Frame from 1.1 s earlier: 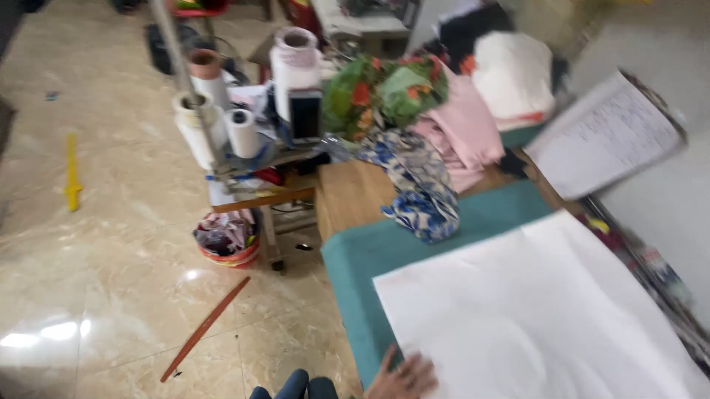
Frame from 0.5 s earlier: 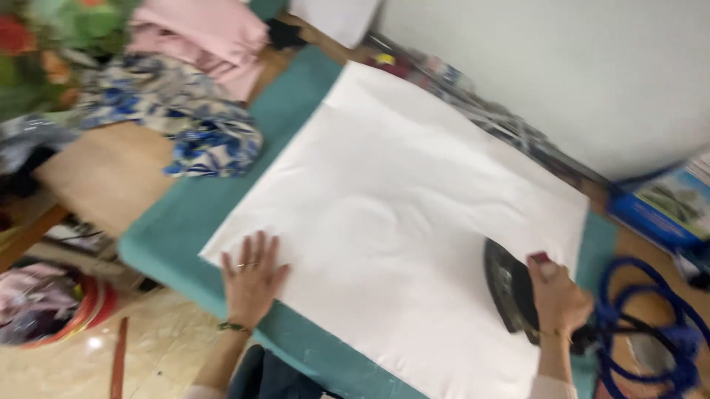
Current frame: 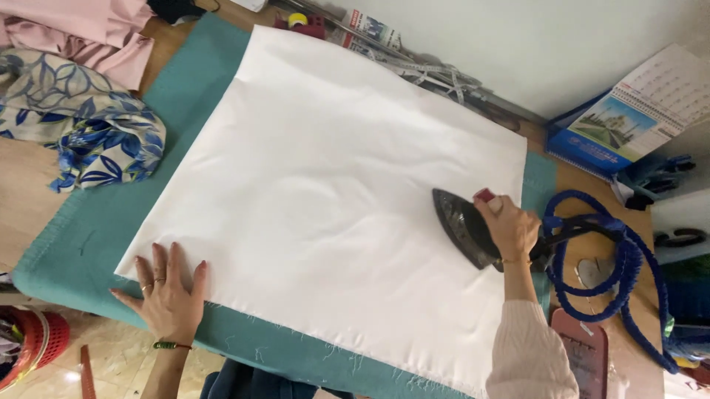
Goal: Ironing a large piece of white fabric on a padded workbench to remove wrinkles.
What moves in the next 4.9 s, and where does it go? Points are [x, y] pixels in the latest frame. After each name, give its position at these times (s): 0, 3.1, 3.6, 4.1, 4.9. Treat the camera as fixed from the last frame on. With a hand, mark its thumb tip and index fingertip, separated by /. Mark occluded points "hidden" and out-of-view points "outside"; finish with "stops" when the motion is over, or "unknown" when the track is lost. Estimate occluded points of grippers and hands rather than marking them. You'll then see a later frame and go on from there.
black steam iron with red button and blue hose: [477, 229] hidden hidden [359, 157] [356, 175]
left hand: [205, 267]/[177, 246] [223, 298]/[232, 276] [254, 287]/[236, 268] [268, 281]/[268, 260] [228, 341]/[233, 312]

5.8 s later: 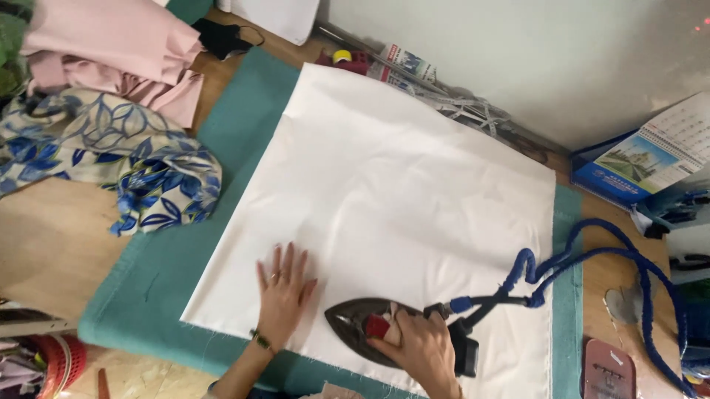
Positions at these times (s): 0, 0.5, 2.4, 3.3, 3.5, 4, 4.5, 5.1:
black steam iron with red button and blue hose: [383, 331] [425, 281] [421, 274] [421, 265] [421, 265] [421, 265] [390, 222] [385, 211]
left hand: [317, 282]/[307, 252] [262, 167]/[243, 146] [374, 190]/[379, 166] [373, 212]/[374, 208] [373, 208]/[371, 209] [302, 170]/[302, 166] [299, 297]/[285, 263] [226, 312]/[198, 291]
right hand: [370, 334]/[399, 322] [417, 271]/[444, 265] [417, 274]/[447, 273] [415, 263]/[443, 255] [414, 263]/[444, 259] [415, 262]/[445, 259] [380, 201]/[404, 203] [372, 190]/[397, 193]

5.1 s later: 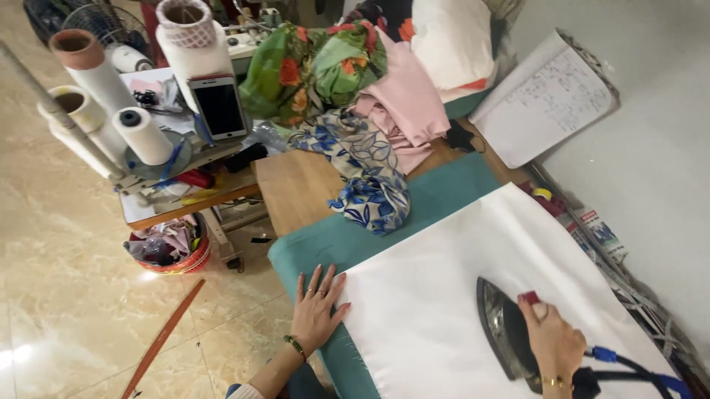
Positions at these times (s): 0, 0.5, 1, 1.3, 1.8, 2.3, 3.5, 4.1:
black steam iron with red button and blue hose: [516, 330] [454, 368] [505, 319] [512, 309] [503, 318] [457, 365] [474, 336] [422, 334]
left hand: [350, 303]/[345, 273] [349, 300]/[345, 271] [347, 302]/[346, 275] [346, 302]/[345, 276] [346, 301]/[344, 274] [346, 304]/[340, 273] [346, 297]/[334, 266] [330, 275]/[335, 264]
right hand: [518, 304]/[537, 324] [468, 362]/[458, 364] [508, 293]/[532, 316] [516, 281]/[540, 306] [504, 291]/[530, 313] [454, 344]/[483, 348] [475, 317]/[502, 323] [416, 322]/[442, 324]

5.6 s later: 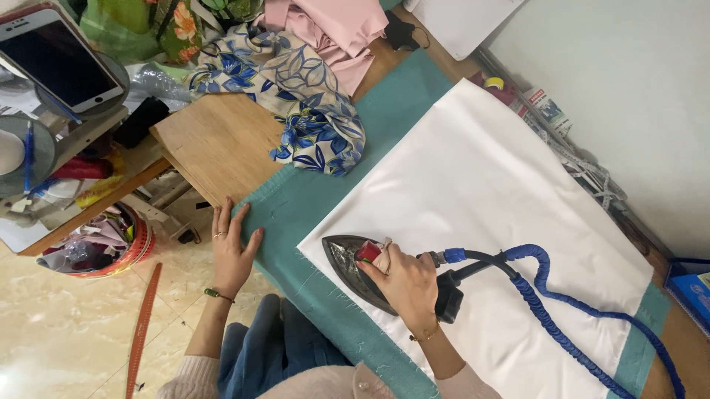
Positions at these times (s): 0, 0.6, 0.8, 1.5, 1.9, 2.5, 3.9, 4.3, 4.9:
black steam iron with red button and blue hose: [371, 272] [360, 270] [359, 271] [358, 272] [358, 271] [388, 236] [416, 199] stops
left hand: [260, 229]/[249, 206] [263, 228]/[249, 203] [263, 228]/[249, 203] [263, 229]/[249, 204] [261, 230]/[248, 206] [262, 230]/[248, 205] [319, 254]/[297, 213] [317, 255]/[297, 215] [312, 258]/[295, 220]
right hand: [358, 264]/[390, 265] [347, 261]/[377, 258] [347, 263]/[376, 262] [344, 267]/[376, 262] [350, 264]/[375, 243] [381, 220]/[409, 218] [416, 166]/[437, 185] [419, 159]/[442, 179] [417, 162]/[442, 180]

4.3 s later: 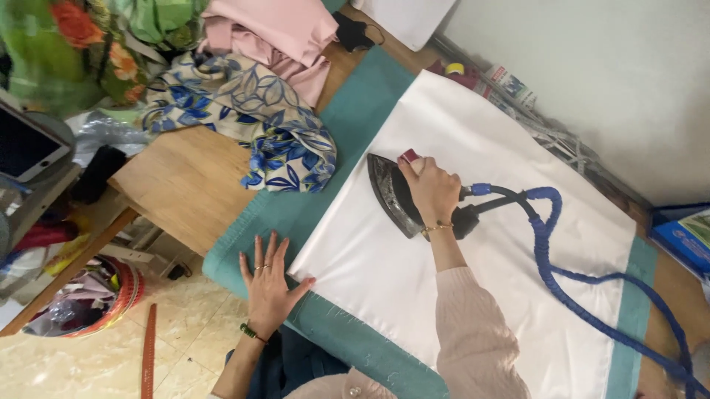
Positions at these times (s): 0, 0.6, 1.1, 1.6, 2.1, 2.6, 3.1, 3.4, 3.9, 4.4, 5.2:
black steam iron with red button and blue hose: [405, 196] [405, 199] [404, 196] [403, 196] [405, 196] [407, 195] [404, 195] [405, 196] [396, 248] [388, 277] [426, 159]
left hand: [315, 277]/[288, 240] [311, 282]/[287, 246] [308, 280]/[287, 249] [309, 280]/[287, 249] outside unknown
right hand: [399, 162]/[425, 177] [398, 164]/[425, 177] [398, 165]/[426, 176] [396, 164]/[425, 176] [397, 163]/[425, 176] [397, 163]/[424, 170] [391, 164]/[417, 168] [393, 162]/[418, 171] [380, 225]/[406, 220] [376, 256]/[408, 254] [425, 117]/[445, 137]

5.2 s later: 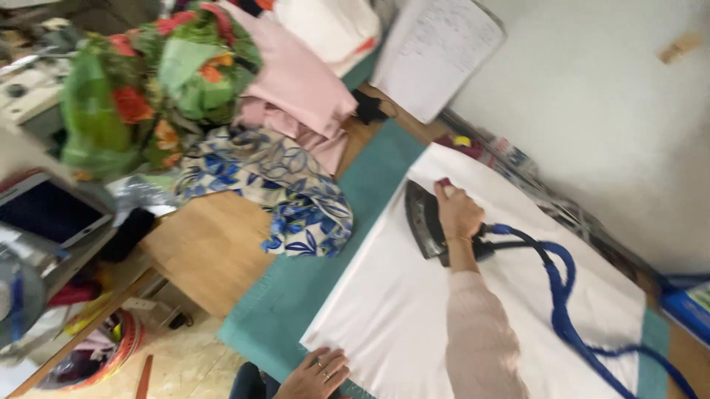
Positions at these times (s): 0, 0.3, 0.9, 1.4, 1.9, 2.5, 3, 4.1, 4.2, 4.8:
black steam iron with red button and blue hose: [436, 222] [439, 219] [435, 226] [424, 249] [425, 253] [441, 230] [433, 247] [439, 240] [441, 232] [439, 231]
left hand: [353, 392]/[348, 371] [345, 370]/[348, 361] [342, 360]/[350, 351] [342, 365]/[355, 348] [381, 358]/[394, 336] [379, 373]/[385, 351] unknown
right hand: [436, 184]/[454, 202] [438, 182]/[457, 202] [433, 192]/[451, 211] [421, 221]/[439, 231] [421, 225]/[444, 238] [437, 197]/[459, 214] [430, 213]/[450, 225] [434, 209]/[452, 218] [438, 199]/[459, 213] [436, 201]/[458, 216]

